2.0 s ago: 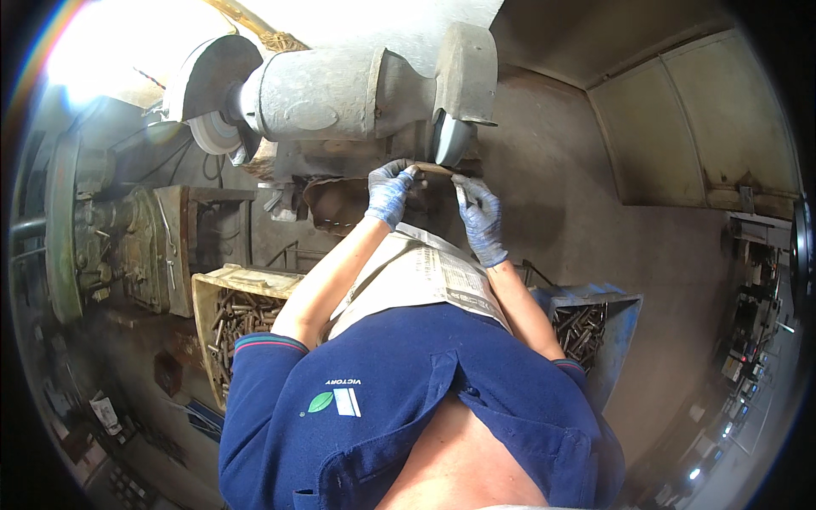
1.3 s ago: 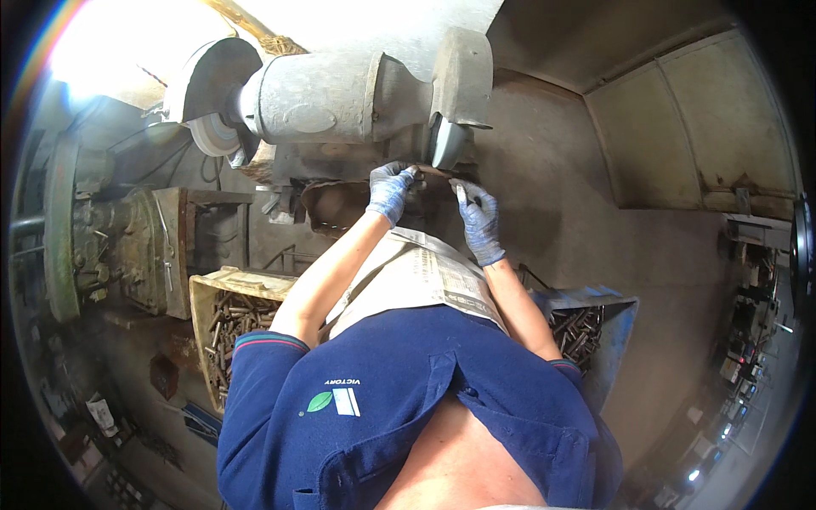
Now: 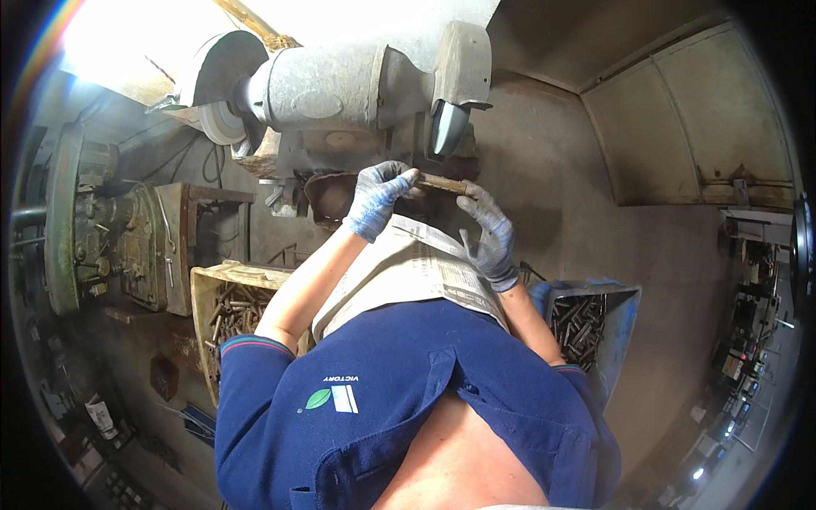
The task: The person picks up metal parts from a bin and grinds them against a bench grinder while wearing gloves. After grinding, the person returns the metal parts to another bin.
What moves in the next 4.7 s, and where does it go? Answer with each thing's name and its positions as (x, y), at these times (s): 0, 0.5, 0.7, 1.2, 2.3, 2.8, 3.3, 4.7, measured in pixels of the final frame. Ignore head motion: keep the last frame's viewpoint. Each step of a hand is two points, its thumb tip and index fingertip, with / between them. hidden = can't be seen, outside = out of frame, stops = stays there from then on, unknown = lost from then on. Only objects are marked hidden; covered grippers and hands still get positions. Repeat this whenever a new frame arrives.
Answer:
metal tube with a row of holes: (440, 182) (440, 175) (442, 171) (452, 164) (430, 158) (424, 167) (435, 177) hidden
left hand: (415, 172)/(415, 177) (416, 173)/(417, 171) (417, 171)/(419, 167) (433, 161)/(435, 159) (410, 153)/(414, 155) (400, 169)/(403, 165) (405, 183)/(408, 173) (269, 256)/(268, 251)
right hand: (458, 226)/(460, 199) (465, 204)/(460, 189) (468, 195)/(462, 183) (481, 179)/(473, 172) (459, 168)/(447, 169) (457, 194)/(446, 182) (459, 214)/(457, 190) (506, 239)/(504, 233)

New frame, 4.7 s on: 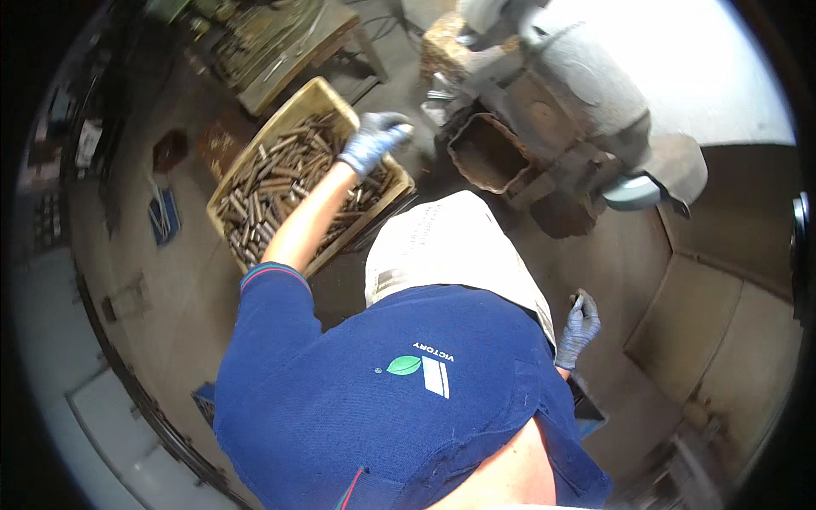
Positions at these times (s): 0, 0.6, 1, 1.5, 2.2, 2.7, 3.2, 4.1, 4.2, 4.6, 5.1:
metal tube with a row of holes: hidden hidden (364, 154) (548, 199) (590, 224) (600, 213) (589, 194) (582, 183) (580, 186) (595, 213) (597, 211)
left hand: (410, 131)/(411, 127) (353, 179)/(356, 172) (354, 153)/(359, 151) (529, 182)/(532, 181) (576, 203)/(576, 203) (590, 196)/(591, 197) (580, 181)/(581, 183) (570, 168)/(569, 171) (569, 169)/(569, 171) (586, 183)/(580, 190) (583, 193)/(582, 193)
right hand: (579, 298)/(580, 292) (571, 266)/(571, 259) (561, 273)/(564, 264) (546, 231)/(563, 215) (590, 254)/(594, 243) (596, 242)/(603, 234) (590, 221)/(595, 216) (585, 215)/(586, 205) (584, 216)/(587, 207) (578, 248)/(600, 234) (605, 250)/(605, 235)

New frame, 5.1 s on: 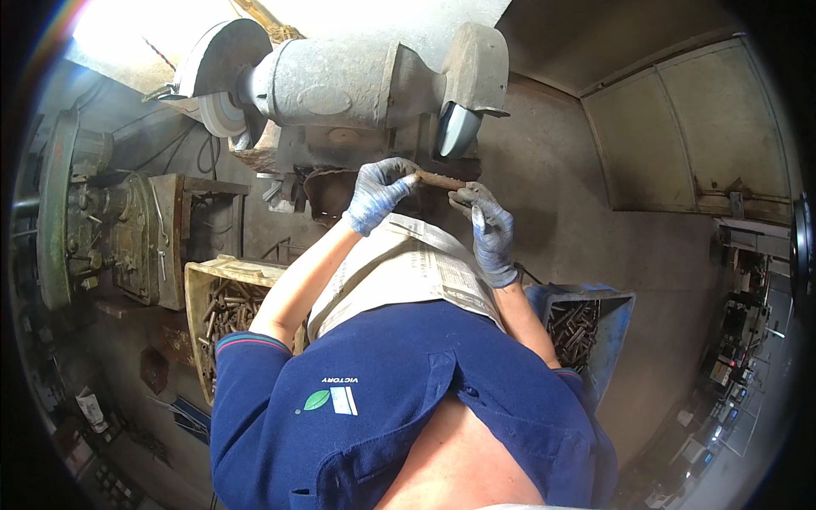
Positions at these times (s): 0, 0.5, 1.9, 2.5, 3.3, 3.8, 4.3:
metal tube with a row of holes: (441, 180) (446, 172) (442, 161) (435, 175) (573, 327) hidden hidden
left hand: (417, 178)/(418, 176) (422, 172)/(424, 168) (422, 154)/(424, 156) (406, 176)/(409, 169) (387, 203)/(391, 199) (228, 295)/(227, 290) (264, 308)/(264, 304)
right hand: (475, 206)/(464, 192) (471, 196)/(465, 185) (470, 173)/(457, 172) (452, 211)/(454, 190) (570, 339)/(576, 331) (514, 247)/(514, 237) (485, 231)/(482, 223)

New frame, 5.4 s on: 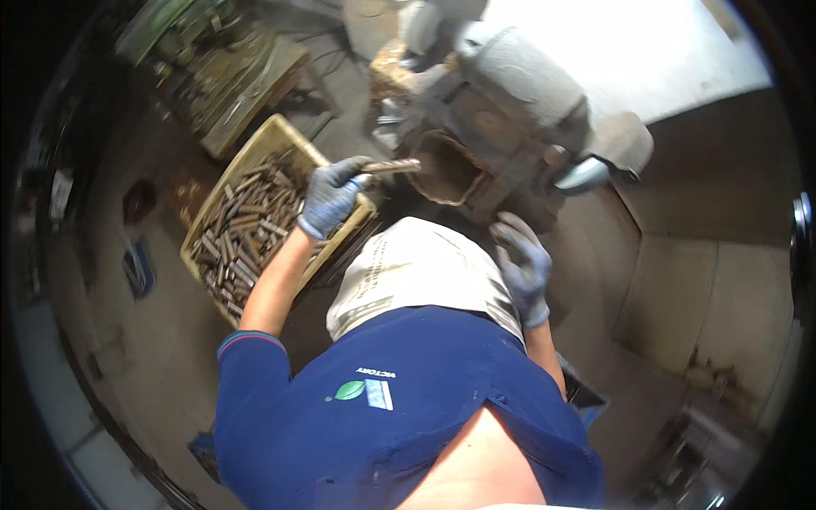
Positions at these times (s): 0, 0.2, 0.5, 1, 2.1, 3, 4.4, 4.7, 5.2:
metal tube with a row of holes: (390, 167) (493, 182) (528, 202) (550, 207) (542, 188) (542, 187) (559, 204) (545, 189) (542, 193)
left hand: (368, 178)/(371, 164) (463, 180)/(471, 167) (509, 197)/(517, 187) (538, 192)/(540, 193) (532, 177)/(536, 180) (532, 173)/(533, 176) (547, 188)/(548, 192) (535, 178)/(538, 180) (521, 180)/(525, 178)
right hand: (498, 248)/(502, 229) (503, 220)/(516, 199) (540, 227)/(540, 216) (557, 237)/(556, 226) (551, 213)/(549, 207) (555, 209)/(548, 202) (574, 230)/(565, 220) (563, 217)/(553, 209) (548, 227)/(553, 214)

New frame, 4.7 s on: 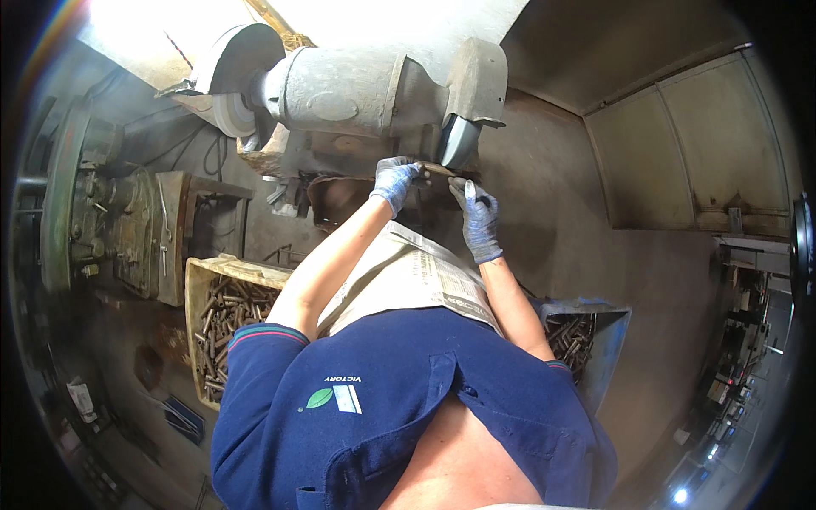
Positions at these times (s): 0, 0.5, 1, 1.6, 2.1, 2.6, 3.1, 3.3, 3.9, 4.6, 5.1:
metal tube with a row of holes: (437, 170) (429, 184) (443, 192) (457, 175) (433, 169) (430, 183) (451, 187) (452, 185) (451, 174) (452, 174) (430, 169)
left hand: (422, 164)/(426, 164) (403, 185)/(406, 179) (413, 195)/(417, 185) (436, 166)/(438, 168) (413, 159)/(417, 162) (401, 179)/(406, 178) (426, 182)/(426, 182) (429, 182)/(429, 181) (433, 168)/(436, 170) (434, 166)/(438, 169) (407, 165)/(410, 164)
right hand: (469, 185)/(457, 182) (451, 215)/(450, 198) (464, 233)/(465, 208) (488, 185)/(474, 186) (468, 176)/(450, 181) (456, 218)/(454, 198) (471, 222)/(471, 204) (474, 212)/(472, 199) (471, 190)/(468, 184) (473, 191)/(467, 185) (448, 191)/(446, 179)

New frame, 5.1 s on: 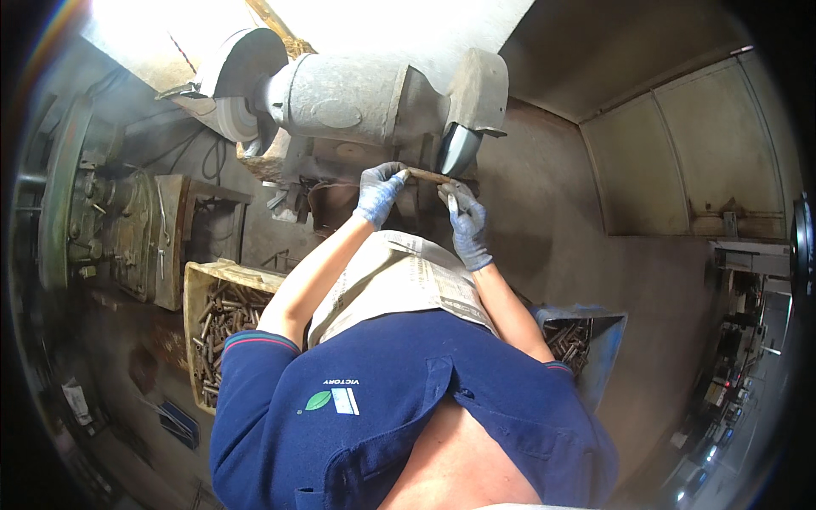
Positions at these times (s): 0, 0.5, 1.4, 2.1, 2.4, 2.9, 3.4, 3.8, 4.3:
metal tube with a row of holes: (430, 176) (515, 256) hidden hidden hidden hidden hidden hidden hidden
metal tube with a row of holes: hidden hidden hidden hidden hidden (243, 304) (387, 227) (417, 226) (436, 210)
left hand: (407, 172)/(410, 171) (454, 232)/(456, 223) (218, 283)/(218, 279) (268, 316)/(268, 304) (279, 311)/(281, 306) (233, 299)/(233, 299) (362, 215)/(377, 220) (398, 205)/(405, 231) (419, 208)/(426, 203)
right hand: (448, 198)/(446, 186) (500, 293)/(522, 271) (482, 261)/(480, 255) (460, 250)/(456, 246) (466, 259)/(462, 254) (473, 264)/(469, 258) (403, 261)/(408, 234) (432, 244)/(433, 233) (455, 230)/(450, 220)

